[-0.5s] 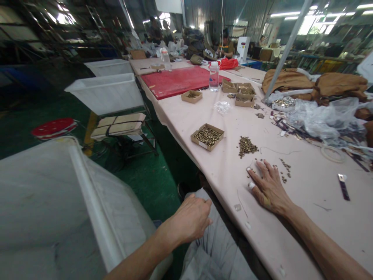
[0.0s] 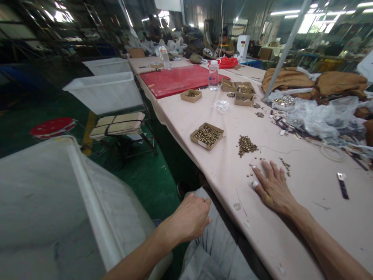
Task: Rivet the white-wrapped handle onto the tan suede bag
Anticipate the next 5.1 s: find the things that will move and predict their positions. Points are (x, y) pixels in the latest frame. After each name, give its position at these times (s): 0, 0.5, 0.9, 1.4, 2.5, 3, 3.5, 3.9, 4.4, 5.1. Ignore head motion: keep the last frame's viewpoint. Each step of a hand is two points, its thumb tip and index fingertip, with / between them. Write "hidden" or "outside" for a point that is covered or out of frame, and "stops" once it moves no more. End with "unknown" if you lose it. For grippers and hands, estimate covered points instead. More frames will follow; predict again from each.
shallow cardboard box of brass rivets: (207, 136) (207, 136) (207, 136) (208, 135) (219, 165) (225, 176) (225, 177) (225, 176) (224, 178) (234, 180)
small scattered bunch of brass rivet caps: (254, 170) (257, 166) (268, 165) (275, 164) (280, 170) (280, 170) (275, 165) (279, 167) (294, 173) (294, 173)
left hand: (210, 220)/(206, 214) (211, 217)/(208, 212) (215, 158)/(208, 158) (206, 140)/(204, 146) (211, 176)/(210, 177) (216, 190)/(216, 187) (215, 190)/(216, 188) (215, 190)/(217, 187) (217, 191)/(218, 188) (235, 194)/(229, 187)
right hand: (256, 183)/(254, 169) (255, 179)/(251, 166) (265, 178)/(264, 164) (262, 184)/(259, 169) (254, 195)/(254, 181) (261, 198)/(259, 179) (249, 174)/(249, 161) (252, 165)/(259, 156) (257, 164)/(260, 155) (272, 196)/(266, 180)

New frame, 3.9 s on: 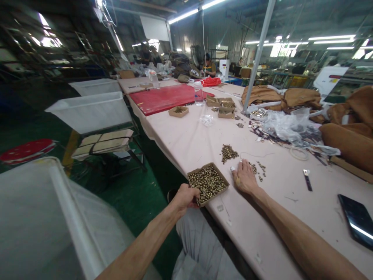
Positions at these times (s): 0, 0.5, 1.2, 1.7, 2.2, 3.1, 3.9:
shallow cardboard box of brass rivets: (207, 183) (207, 185) (213, 185) (217, 178) (225, 177) (228, 176) (228, 174)
small scattered bunch of brass rivet caps: (256, 170) (269, 175) stops
left hand: (199, 197)/(201, 193) (200, 197)/(201, 195) (213, 196)/(210, 192) (220, 191)/(210, 189) (229, 190)/(217, 188) (232, 191)/(220, 188) (233, 191)/(221, 189)
right hand: (233, 171)/(240, 163) (237, 170)/(241, 161) (248, 196)/(243, 182) (244, 195)/(242, 184) (246, 199)/(244, 184) stops

